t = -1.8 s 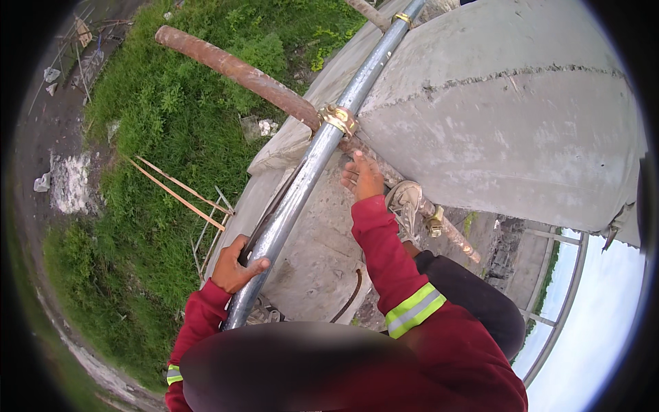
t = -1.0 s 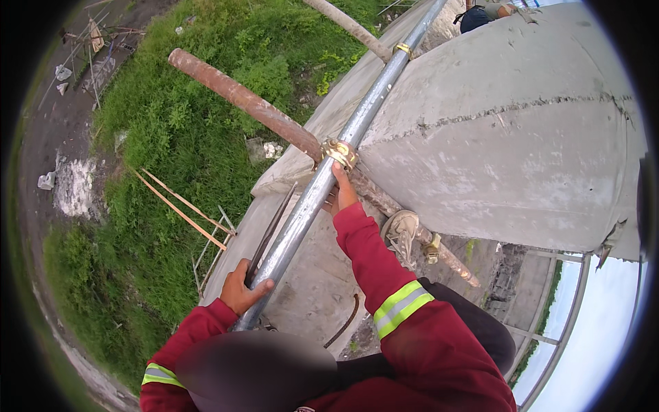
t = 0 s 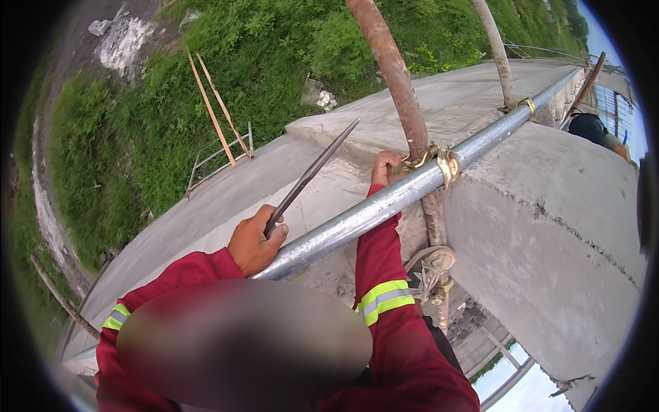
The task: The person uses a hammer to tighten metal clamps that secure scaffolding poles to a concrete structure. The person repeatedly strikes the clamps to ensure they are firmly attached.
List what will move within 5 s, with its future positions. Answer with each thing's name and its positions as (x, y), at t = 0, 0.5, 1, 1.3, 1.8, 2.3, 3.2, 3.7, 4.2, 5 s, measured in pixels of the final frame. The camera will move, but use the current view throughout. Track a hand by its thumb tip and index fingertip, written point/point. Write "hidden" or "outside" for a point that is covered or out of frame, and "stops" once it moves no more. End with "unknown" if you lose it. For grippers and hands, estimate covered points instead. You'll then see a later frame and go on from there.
metal scaffold ratchet wrench: (300, 186) (296, 180) (295, 177) (292, 179) (292, 177) (293, 176) (292, 170) (289, 171) (293, 171) (256, 145)
left hand: (284, 229)/(278, 222) (282, 230)/(275, 220) (282, 232)/(275, 220) (282, 232)/(274, 219) (281, 232)/(273, 219) (283, 232)/(275, 218) (279, 231)/(271, 217) (277, 230)/(270, 217) (278, 231)/(271, 216) (276, 160)/(286, 172)
right hand: (409, 168)/(405, 155) (405, 168)/(405, 158) (410, 169)/(405, 153) (409, 168)/(408, 156) (409, 164)/(408, 154) (406, 165)/(407, 153) (415, 165)/(406, 151) (411, 167)/(408, 152) (407, 165)/(401, 156) (314, 187)/(284, 181)

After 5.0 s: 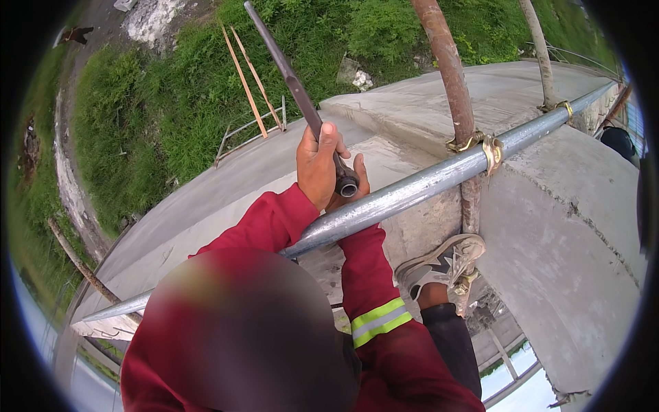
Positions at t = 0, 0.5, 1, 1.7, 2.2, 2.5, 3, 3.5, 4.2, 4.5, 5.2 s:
metal scaffold ratchet wrench: (307, 108) (305, 133) (355, 163) (362, 121) (402, 106) (397, 112) (393, 145) (393, 154) (390, 172) (384, 166) (419, 86)
left hand: (328, 125)/(335, 139) (342, 138)/(341, 144) (353, 157)/(337, 149) (362, 128)/(351, 125) (416, 121)/(408, 114) (412, 127)/(405, 120) (405, 151)/(396, 147) (394, 161)/(403, 147) (387, 181)/(385, 172) (389, 172)/(386, 170) (411, 84)/(415, 81)
right hand: (360, 158)/(328, 150) (382, 143)/(380, 135) (405, 141)/(393, 140) (468, 190)/(449, 155) (439, 174)/(444, 156) (442, 177)/(442, 156) (439, 179)/(421, 163) (440, 151)/(436, 137) (442, 151)/(440, 137) (437, 142)/(432, 135) (436, 143)/(430, 138)

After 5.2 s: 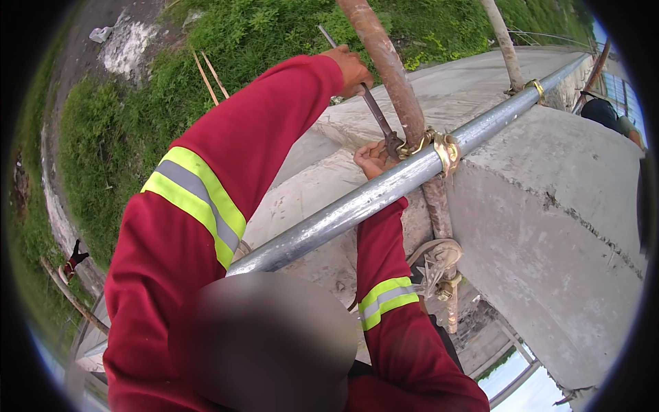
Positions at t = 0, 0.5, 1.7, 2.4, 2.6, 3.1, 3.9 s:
metal scaffold ratchet wrench: (366, 93) (334, 163) (340, 115) (338, 116) (332, 158) (359, 97) (357, 98)
left hand: (357, 92)/(362, 88) (336, 165)/(341, 159) (334, 123)/(330, 112) (339, 125)/(330, 112) (329, 165)/(319, 156) (355, 107)/(351, 90) (355, 108)/(349, 88)

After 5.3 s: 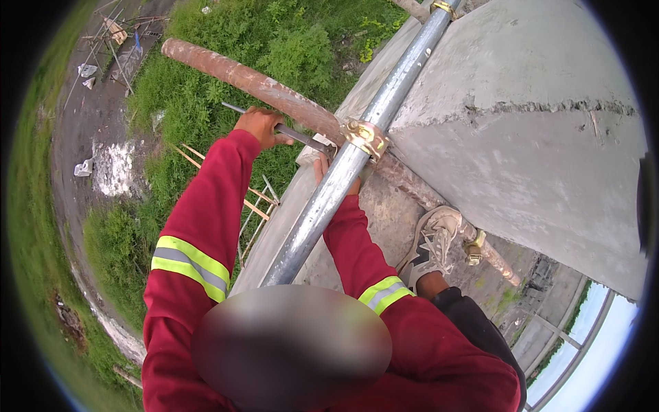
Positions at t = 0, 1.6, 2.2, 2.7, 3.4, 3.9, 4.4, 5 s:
metal scaffold ratchet wrench: (283, 130) (301, 202) (282, 146) (284, 150) (287, 183) (295, 188) (289, 180) (291, 187)
left hand: (293, 143)/(279, 128) (307, 207)/(296, 209) (288, 155)/(272, 145) (293, 158)/(276, 150) (297, 184)/(279, 191) (308, 191)/(289, 198) (302, 180)/(283, 194) (302, 185)/(281, 198)
right hand: (351, 160)/(338, 149) (347, 159)/(338, 149) (325, 161)/(327, 149) (354, 154)/(344, 142) (352, 159)/(339, 147) (353, 187)/(337, 194) (302, 130)/(298, 81) (310, 132)/(310, 104)

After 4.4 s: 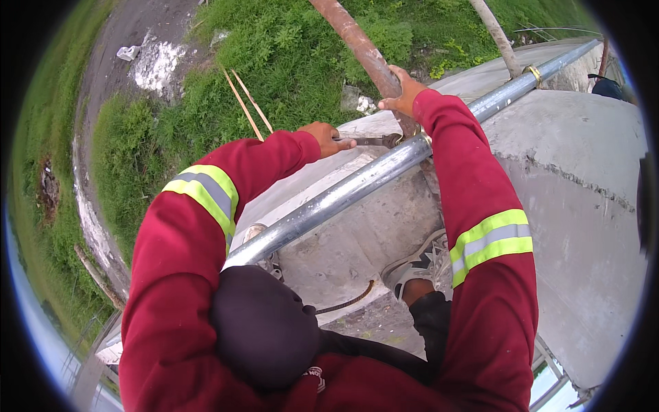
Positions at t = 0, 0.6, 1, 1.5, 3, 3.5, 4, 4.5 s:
metal scaffold ratchet wrench: (345, 141) (344, 148) (350, 115) (341, 153) (363, 111) (356, 155) (361, 121) (352, 144)
left hand: (358, 147)/(331, 151) (356, 151)/(328, 153) (361, 131)/(337, 117) (361, 159)/(329, 166) (379, 124)/(357, 118) (372, 160)/(349, 171) (355, 128)/(348, 123) (354, 148)/(346, 149)
right hand: (379, 106)/(393, 65) (382, 112)/(391, 89) (389, 113)/(398, 88) (388, 115)/(397, 87) (382, 100)/(391, 77) (380, 100)/(393, 75) (381, 102)/(390, 83) (381, 100)/(391, 82)

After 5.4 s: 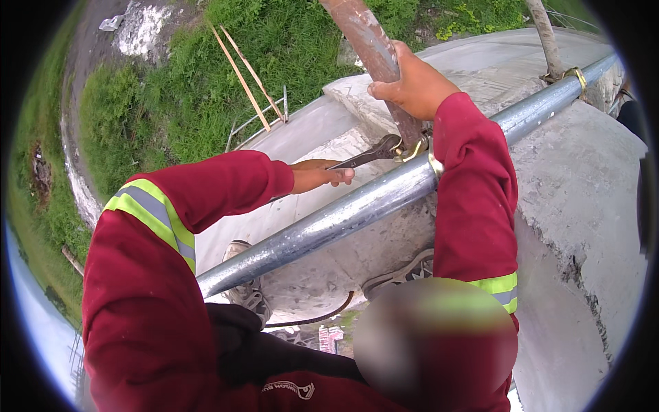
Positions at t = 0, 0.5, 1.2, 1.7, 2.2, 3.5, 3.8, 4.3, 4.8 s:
metal scaffold ratchet wrench: (343, 165) (346, 168) (347, 93) (332, 108) (324, 112) (198, 222) (227, 256) (247, 227) (275, 194)
left hand: (355, 169)/(345, 179) (359, 168)/(342, 174) (341, 103)/(338, 95) (330, 118)/(327, 113) (328, 123)/(322, 119) (202, 235)/(193, 237) (236, 282)/(220, 263) (252, 272)/(238, 239) (283, 234)/(282, 201)
right hand: (378, 87)/(397, 45) (376, 89)/(397, 50) (375, 89)/(387, 58) (373, 87)/(393, 43) (370, 86)/(400, 33) (377, 84)/(397, 51) (402, 82)/(428, 59) (426, 107)/(426, 95) (360, 349)/(365, 322)

